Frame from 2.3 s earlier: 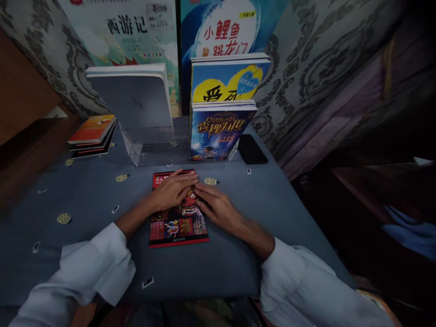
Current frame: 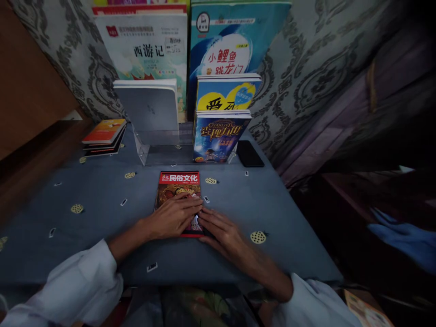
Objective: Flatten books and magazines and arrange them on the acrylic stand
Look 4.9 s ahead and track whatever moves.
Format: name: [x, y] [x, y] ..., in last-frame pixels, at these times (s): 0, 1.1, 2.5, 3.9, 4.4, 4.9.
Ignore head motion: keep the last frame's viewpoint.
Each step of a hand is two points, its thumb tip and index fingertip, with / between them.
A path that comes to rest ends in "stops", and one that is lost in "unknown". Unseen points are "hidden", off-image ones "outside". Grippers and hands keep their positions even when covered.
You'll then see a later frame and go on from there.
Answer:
left hand: [193, 215]/[207, 209] [192, 195]/[202, 191] [188, 227]/[205, 217] [154, 238]/[165, 223] [154, 236]/[164, 220] [152, 236]/[163, 219]
right hand: [200, 235]/[191, 220] [197, 216]/[191, 209] [195, 228]/[193, 208] [158, 232]/[148, 216] [158, 202]/[152, 194] [163, 178]/[157, 171]

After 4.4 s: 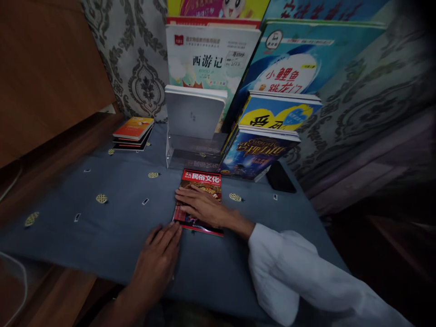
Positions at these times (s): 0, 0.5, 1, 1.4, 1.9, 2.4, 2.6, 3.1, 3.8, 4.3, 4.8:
red folk culture magazine: [200, 200] [200, 200] [200, 200] [200, 200] [200, 200] [200, 200] [200, 200] [200, 200] [205, 219] [233, 187] [213, 236]
left hand: [173, 244]/[185, 229] [171, 245]/[184, 229] [177, 262]/[189, 251] [180, 229]/[191, 217] [190, 193]/[195, 185] [200, 209]/[208, 199] [212, 235]/[224, 220] [205, 207]/[209, 192] [193, 188]/[199, 184] [212, 167]/[217, 164] [185, 252]/[211, 256]
right hand: [180, 209]/[173, 198] [185, 185]/[179, 176] [188, 204]/[182, 189] [199, 203]/[193, 191] [221, 206]/[215, 192] [221, 206]/[216, 193] [224, 204]/[216, 193] [221, 206]/[215, 192] [211, 225]/[216, 190] [246, 195]/[237, 184] [236, 243]/[220, 236]

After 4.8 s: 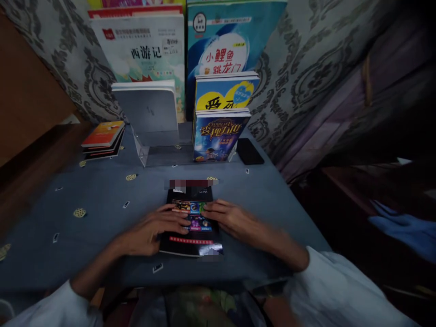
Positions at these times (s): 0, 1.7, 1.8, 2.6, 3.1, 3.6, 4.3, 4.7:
red folk culture magazine: [191, 219] [181, 219] [192, 205] [149, 134] [137, 96] [148, 106] [153, 116] [154, 116]
left hand: [169, 240]/[191, 236] [162, 233]/[180, 211] [163, 212]/[175, 189] [121, 127]/[135, 120] [106, 84]/[123, 81] [128, 100]/[126, 98] [129, 104]/[121, 74] [128, 102]/[123, 76]

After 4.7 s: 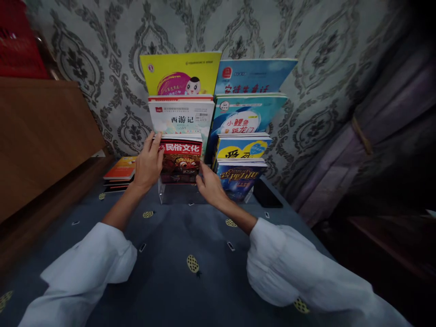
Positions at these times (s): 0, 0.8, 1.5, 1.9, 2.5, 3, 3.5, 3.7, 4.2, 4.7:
orange and yellow paperback book: [121, 169] [121, 169] [121, 169] [127, 167] [129, 169] [126, 211] [126, 221] [128, 230] [156, 262] [203, 255]
left hand: [161, 150]/[162, 132] [161, 167]/[154, 141] [133, 179]/[129, 174] [135, 176]/[131, 178] [135, 176]/[132, 179] [127, 231]/[129, 228] [129, 204]/[124, 196] [130, 212]/[127, 202] [153, 239]/[149, 221] [185, 236]/[186, 217]
right hand: [197, 176]/[194, 160] [198, 204]/[191, 187] [200, 235]/[190, 227] [198, 237]/[190, 231] [198, 238]/[191, 233] [198, 238]/[189, 232] [197, 237]/[189, 234] [198, 238]/[188, 234] [198, 238]/[188, 228] [216, 231]/[210, 217]

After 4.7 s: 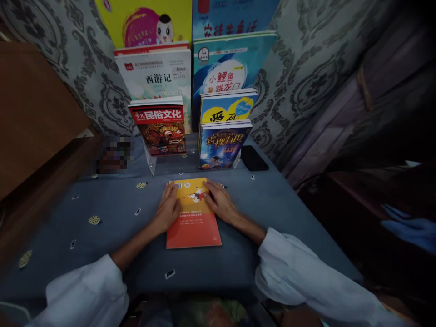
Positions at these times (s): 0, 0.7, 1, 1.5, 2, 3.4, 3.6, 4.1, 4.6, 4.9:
left hand: [178, 200]/[178, 185] [180, 199]/[175, 181] [180, 199]/[177, 182] [187, 198]/[184, 182] [200, 196]/[206, 184] [200, 250]/[225, 245] [206, 265]/[222, 240] [189, 223]/[195, 198] [171, 197]/[177, 184] [168, 223]/[178, 204]
right hand: [205, 194]/[200, 183] [183, 196]/[177, 186] [197, 194]/[193, 181] [208, 187]/[200, 175] [210, 182]/[202, 174] [206, 190]/[199, 180] stops

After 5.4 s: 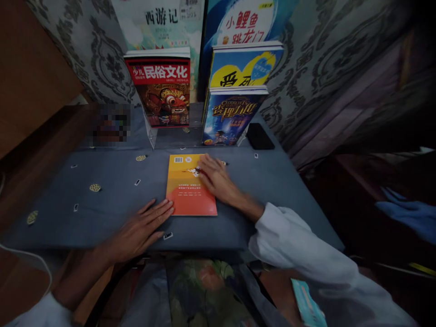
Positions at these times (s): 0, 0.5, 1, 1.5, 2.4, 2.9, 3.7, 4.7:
orange and yellow paperback book: [191, 183] [191, 183] [191, 183] [191, 183] [192, 244] [195, 209] [199, 180] [199, 181]
left hand: [162, 231]/[174, 210] [163, 229]/[176, 210] [172, 203]/[183, 187] [178, 169]/[182, 158] [177, 216]/[187, 198] [164, 188]/[181, 185] [181, 177]/[182, 166] [183, 165]/[184, 155]
right hand: [198, 175]/[191, 164] [192, 223]/[187, 195] [199, 191]/[194, 172] [200, 171]/[196, 158] [217, 262]/[202, 232] [225, 210]/[211, 190] [212, 171]/[212, 168] [187, 169]/[186, 155]

